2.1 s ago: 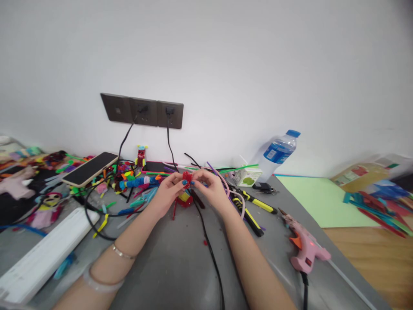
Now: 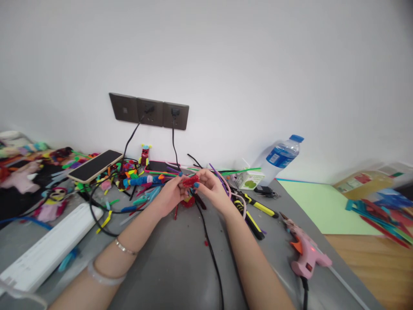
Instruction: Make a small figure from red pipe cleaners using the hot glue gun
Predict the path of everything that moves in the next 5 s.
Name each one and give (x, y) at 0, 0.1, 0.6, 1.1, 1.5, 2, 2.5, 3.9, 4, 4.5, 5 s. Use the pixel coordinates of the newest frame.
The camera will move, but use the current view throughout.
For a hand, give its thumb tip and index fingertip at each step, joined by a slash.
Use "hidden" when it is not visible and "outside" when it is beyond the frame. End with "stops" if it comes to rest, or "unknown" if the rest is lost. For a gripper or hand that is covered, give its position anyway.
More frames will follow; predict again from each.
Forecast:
left hand: (185, 174)/(189, 180) (185, 174)/(189, 177) (191, 181)/(190, 176) stops

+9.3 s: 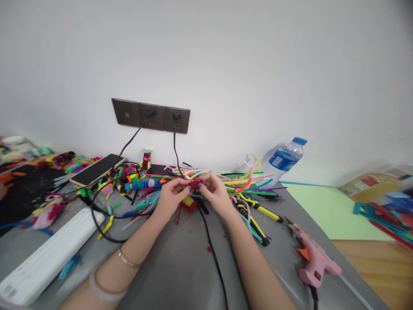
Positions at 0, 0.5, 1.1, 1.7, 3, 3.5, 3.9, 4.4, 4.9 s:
small red pipe cleaner figure: (196, 183) (196, 182) (239, 165) (270, 167) (296, 170) (286, 169) (280, 169) (206, 177) (199, 177)
bunch of multicolored pipe cleaners: hidden hidden (212, 179) (215, 132) (123, 128) (93, 146) (61, 164) stops
left hand: (193, 188)/(190, 184) (194, 188)/(192, 184) (213, 197)/(224, 188) (208, 145)/(214, 144) (144, 139)/(142, 145) unknown
right hand: (197, 185)/(200, 183) (199, 183)/(202, 182) (243, 167)/(244, 167) (278, 171)/(273, 167) (297, 176)/(293, 169) (286, 175)/(283, 171) (281, 174)/(277, 170) (210, 177)/(210, 174) (202, 179)/(202, 175)

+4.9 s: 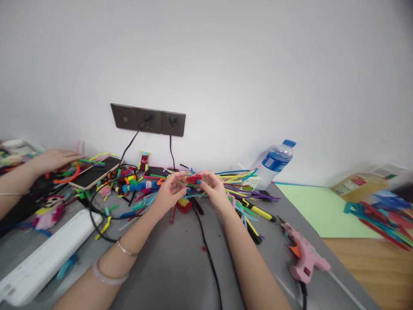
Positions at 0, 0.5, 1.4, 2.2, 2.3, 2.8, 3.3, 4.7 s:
right hand: (197, 181)/(198, 177) (193, 185)/(194, 178) (195, 183)/(195, 185) stops

